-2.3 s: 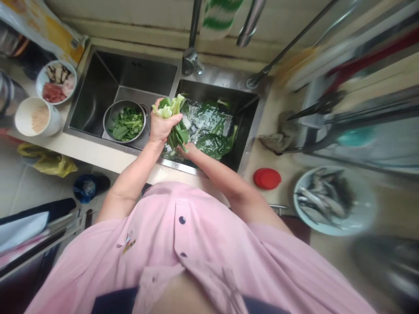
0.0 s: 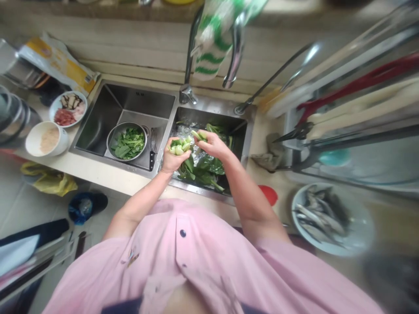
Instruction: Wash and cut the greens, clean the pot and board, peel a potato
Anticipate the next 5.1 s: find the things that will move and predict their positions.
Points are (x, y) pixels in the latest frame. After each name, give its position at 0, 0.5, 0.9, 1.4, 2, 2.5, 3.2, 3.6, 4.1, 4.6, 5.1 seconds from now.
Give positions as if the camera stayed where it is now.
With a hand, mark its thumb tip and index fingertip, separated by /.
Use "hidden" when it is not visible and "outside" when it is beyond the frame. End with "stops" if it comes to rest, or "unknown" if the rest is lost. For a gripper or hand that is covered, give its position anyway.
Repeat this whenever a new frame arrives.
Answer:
bunch of leafy greens: (181, 149) (185, 144) (184, 158) (188, 149) (184, 149) (127, 131) (129, 143) (130, 144) (127, 141) (136, 139) (139, 142)
black-handled cleaver: (153, 145) (153, 145) (153, 145) (153, 145) (153, 145) (153, 145) (161, 145) (161, 144) (155, 135) (158, 125) (143, 137)
left hand: (191, 152)/(180, 142) (194, 146)/(181, 136) (193, 154)/(189, 143) (201, 156)/(186, 143) (186, 158)/(168, 113) (134, 137)/(132, 124) (127, 146)/(127, 142) (129, 144)/(129, 139) (126, 142)/(125, 136) (133, 141)/(136, 137) (141, 149)/(139, 139)
right hand: (197, 143)/(198, 144) (195, 130)/(188, 130) (194, 140)/(181, 130) (197, 145)/(188, 132) (167, 145)/(181, 137) (111, 127)/(115, 115) (153, 162)/(160, 158) (154, 158)/(164, 152) (151, 148)/(159, 142) (153, 143)/(160, 136) (141, 152)/(145, 146)

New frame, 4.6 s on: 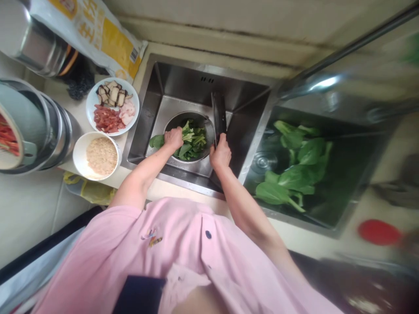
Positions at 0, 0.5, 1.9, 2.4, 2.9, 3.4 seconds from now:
black-handled cleaver: (219, 120) (196, 138) (195, 139) (205, 136) (197, 137) (193, 143)
left hand: (178, 140)/(180, 133) (185, 147)/(180, 133) (182, 138)/(184, 134) (189, 139)/(187, 130) (181, 152)/(176, 130) (179, 144)/(179, 139)
right hand: (211, 146)/(218, 134) (199, 160)/(198, 149) (196, 159)/(194, 150) (205, 159)/(203, 150) (201, 162)/(198, 150) (198, 167)/(195, 156)

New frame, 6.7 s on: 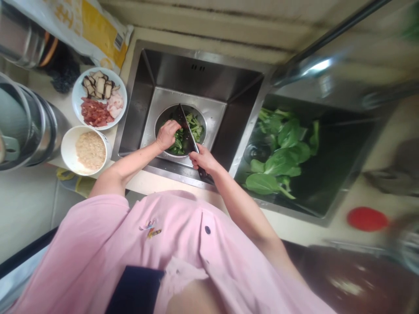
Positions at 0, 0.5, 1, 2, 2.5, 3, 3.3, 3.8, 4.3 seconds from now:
black-handled cleaver: (189, 133) (211, 124) (202, 139) (264, 120) (252, 120) (233, 117) (215, 120) (213, 124) (204, 126)
left hand: (172, 134)/(180, 130) (185, 134)/(189, 133) (185, 133)/(186, 134) (216, 132)/(216, 134) (213, 132)/(213, 134) (201, 115)/(202, 115) (170, 134)/(172, 132) (159, 125)/(163, 123) (163, 139)/(165, 141)
right hand: (188, 156)/(191, 149) (206, 152)/(211, 145) (204, 164)/(203, 151) (239, 158)/(248, 158) (232, 156)/(238, 151) (222, 147)/(226, 138) (207, 140)/(214, 133) (201, 143)/(209, 134) (201, 137)/(202, 134)

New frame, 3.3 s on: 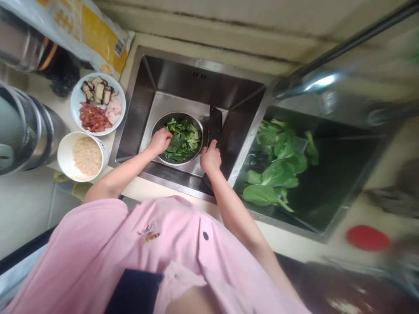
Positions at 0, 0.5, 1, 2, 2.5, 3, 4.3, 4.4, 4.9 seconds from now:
black-handled cleaver: (215, 128) (213, 131) (204, 134) (203, 140) stops
bunch of leafy greens: hidden hidden hidden hidden hidden (265, 175) (252, 176) (259, 179) (267, 171)
left hand: (169, 140)/(171, 138) (158, 131)/(163, 128) (162, 145)/(163, 146) (174, 136)/(169, 135) (251, 188)/(250, 184) (258, 174)/(266, 167) (279, 168)/(265, 166) (292, 174)/(273, 166) (295, 160)/(280, 158)
right hand: (206, 148)/(213, 141) (200, 150)/(209, 140) (200, 144)/(202, 141) (244, 154)/(241, 148) unknown

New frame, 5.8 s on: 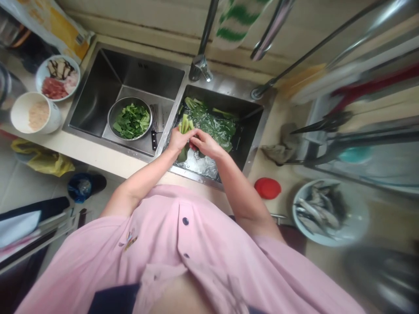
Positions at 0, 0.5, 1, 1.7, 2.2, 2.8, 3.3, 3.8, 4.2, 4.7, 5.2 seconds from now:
bunch of leafy greens: (184, 136) (168, 127) (192, 142) (180, 140) (182, 139) (181, 141) (185, 140) (191, 144) (191, 147) (188, 148) (192, 138)
left hand: (197, 127)/(190, 131) (176, 115)/(174, 118) (202, 145)/(196, 143) (193, 135)/(189, 134) (193, 133)/(188, 137) (193, 136)/(188, 136) (197, 135)/(189, 132) (193, 144)/(190, 143) (192, 150)/(189, 149) (188, 149)/(187, 146) (201, 139)/(195, 136)
right hand: (188, 136)/(190, 139) (183, 155)/(180, 151) (203, 138)/(205, 137) (203, 133)/(203, 136) (181, 144)/(183, 150) unknown

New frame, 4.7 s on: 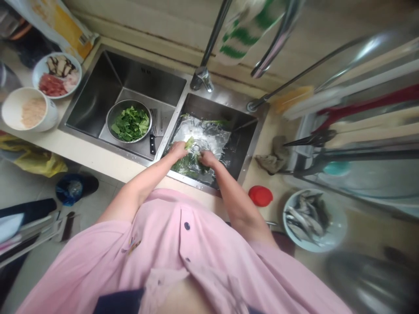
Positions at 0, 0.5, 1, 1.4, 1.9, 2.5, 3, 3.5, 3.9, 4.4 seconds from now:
bunch of leafy greens: (187, 153) (192, 143) (192, 145) (188, 148) (187, 145) (184, 151) (189, 138) (178, 124) (170, 119) (167, 127)
left hand: (186, 153)/(185, 151) (200, 145)/(195, 142) (197, 148)/(192, 147) (189, 149)/(190, 149) (193, 147)/(191, 144) (187, 154)/(188, 150) (204, 130)/(199, 130) (191, 112)/(183, 114) (185, 108)/(175, 105) (184, 119)/(173, 115)

